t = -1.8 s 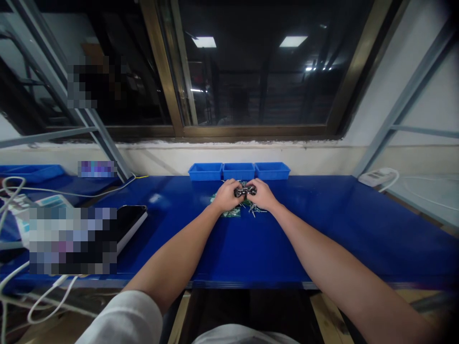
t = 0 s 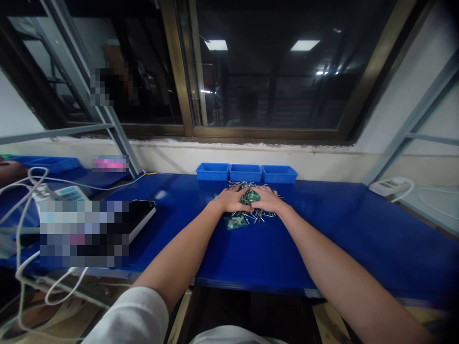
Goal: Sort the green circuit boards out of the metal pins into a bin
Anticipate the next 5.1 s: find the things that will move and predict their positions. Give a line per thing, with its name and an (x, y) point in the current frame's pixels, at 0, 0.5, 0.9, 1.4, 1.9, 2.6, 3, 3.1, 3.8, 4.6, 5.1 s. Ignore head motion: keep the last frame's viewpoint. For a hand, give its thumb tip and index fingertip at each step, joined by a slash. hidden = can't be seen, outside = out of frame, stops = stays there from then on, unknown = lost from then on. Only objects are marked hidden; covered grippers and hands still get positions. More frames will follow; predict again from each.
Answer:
left hand: (252, 211)/(249, 188) (246, 195)/(248, 187) (242, 193)/(240, 192) (248, 195)/(244, 191) (234, 187)/(230, 182) (218, 177)/(219, 179) (217, 182)/(216, 172) (219, 184)/(218, 172) (234, 187)/(228, 179) (234, 187)/(233, 189) (238, 189)/(238, 184)
right hand: (252, 206)/(250, 188) (253, 191)/(255, 186) (256, 194)/(257, 183) (251, 199)/(253, 191) (256, 190)/(258, 180) (279, 176)/(271, 180) (265, 189)/(266, 187) (263, 188)/(264, 187) (266, 184)/(272, 176) (256, 188)/(259, 179) (256, 188)/(261, 178)

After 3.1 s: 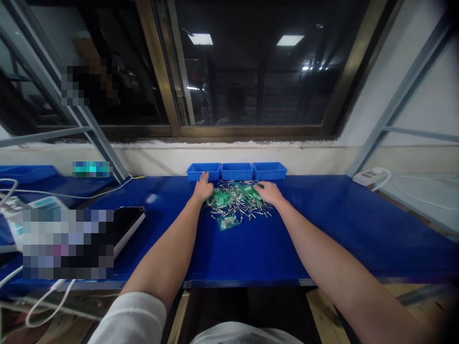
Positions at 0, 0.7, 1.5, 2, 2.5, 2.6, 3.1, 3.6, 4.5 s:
left hand: (211, 184)/(209, 172) (226, 186)/(220, 178) (227, 186)/(225, 188) (230, 188)/(230, 183) (232, 189)/(232, 184) (232, 189)/(232, 184) (232, 189)/(233, 185) (213, 174)/(209, 166) (228, 183)/(225, 180)
right hand: (255, 185)/(256, 184) (258, 182)/(263, 173) (247, 186)/(251, 177) (248, 186)/(252, 175) (246, 174)/(245, 170) (246, 172)/(245, 170) (246, 173)/(245, 173) (260, 175)/(266, 166) (244, 187)/(245, 186)

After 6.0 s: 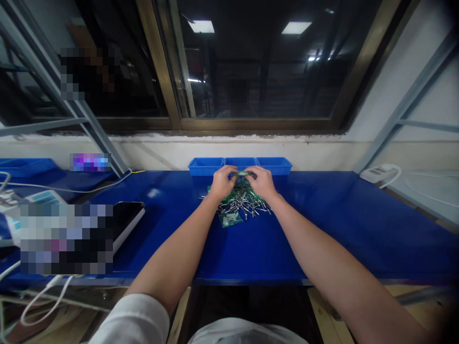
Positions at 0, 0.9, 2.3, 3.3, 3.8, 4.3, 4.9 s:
green circuit board: (241, 174) (221, 163) hidden hidden hidden hidden hidden
green circuit board: (230, 219) (230, 219) (230, 219) (230, 219) (230, 219) (239, 186) (242, 176)
left hand: (237, 175)/(239, 172) (223, 168)/(217, 160) (230, 233)/(219, 186) (238, 176)/(237, 177) (239, 191)/(236, 188) (239, 183)/(238, 182) (237, 178)/(238, 167)
right hand: (247, 175)/(243, 172) (249, 177)/(247, 173) (269, 216)/(272, 181) (244, 175)/(249, 175) (250, 173)/(250, 175) (244, 174)/(244, 177) (254, 175)/(247, 173)

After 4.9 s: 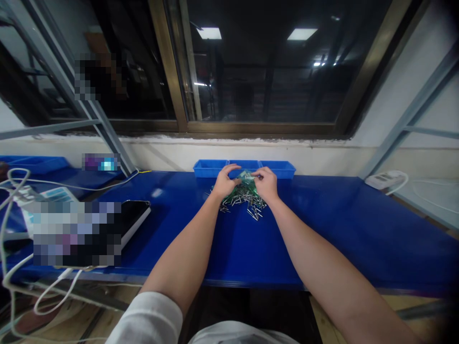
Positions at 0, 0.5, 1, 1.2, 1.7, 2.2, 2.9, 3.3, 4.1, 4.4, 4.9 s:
green circuit board: (246, 179) (244, 179) (245, 178) (243, 178) (214, 161) hidden hidden hidden hidden hidden hidden
left hand: (241, 180)/(241, 170) (241, 176)/(243, 173) (240, 176)/(242, 175) (236, 175)/(239, 174) (221, 169)/(214, 159) unknown
right hand: (257, 178)/(250, 176) (247, 180)/(248, 178) (248, 175)/(250, 181) (250, 175)/(251, 179) (250, 180)/(251, 181) (251, 181)/(250, 182) (249, 186)/(254, 181) (251, 184)/(254, 174) (248, 178)/(249, 175) stops

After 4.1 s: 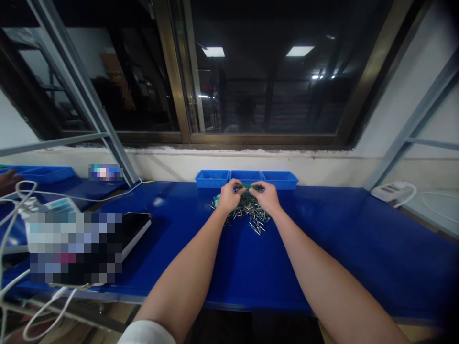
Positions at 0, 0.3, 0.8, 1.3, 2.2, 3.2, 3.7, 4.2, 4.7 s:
green circuit board: hidden hidden hidden hidden hidden hidden (236, 186) (247, 184) (250, 187)
right hand: (250, 190)/(251, 186) (250, 191)/(250, 190) (251, 188)/(252, 179) (251, 188)/(252, 181) (251, 192)/(251, 184) (241, 204)/(242, 199) (240, 204)/(244, 191) (250, 190)/(248, 185) (257, 192)/(250, 189)

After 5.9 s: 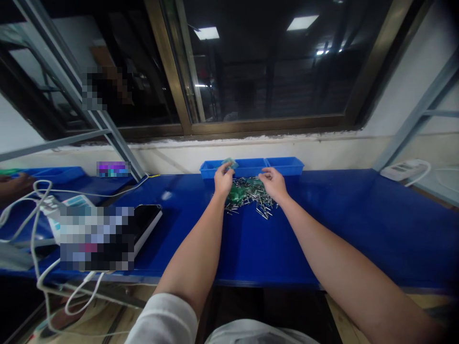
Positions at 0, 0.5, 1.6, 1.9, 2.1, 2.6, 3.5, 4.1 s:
left hand: (232, 171)/(232, 164) (239, 179)/(238, 174) (245, 190)/(242, 186) (245, 177)/(244, 179) (246, 170)/(246, 172) (248, 178)/(248, 177) (236, 171)/(239, 171) unknown
right hand: (259, 175)/(261, 171) (256, 183)/(256, 179) (253, 188)/(254, 184) (253, 185)/(252, 182) (252, 180)/(250, 178) (255, 179)/(258, 177) (258, 175)/(258, 175) (253, 181)/(253, 182)

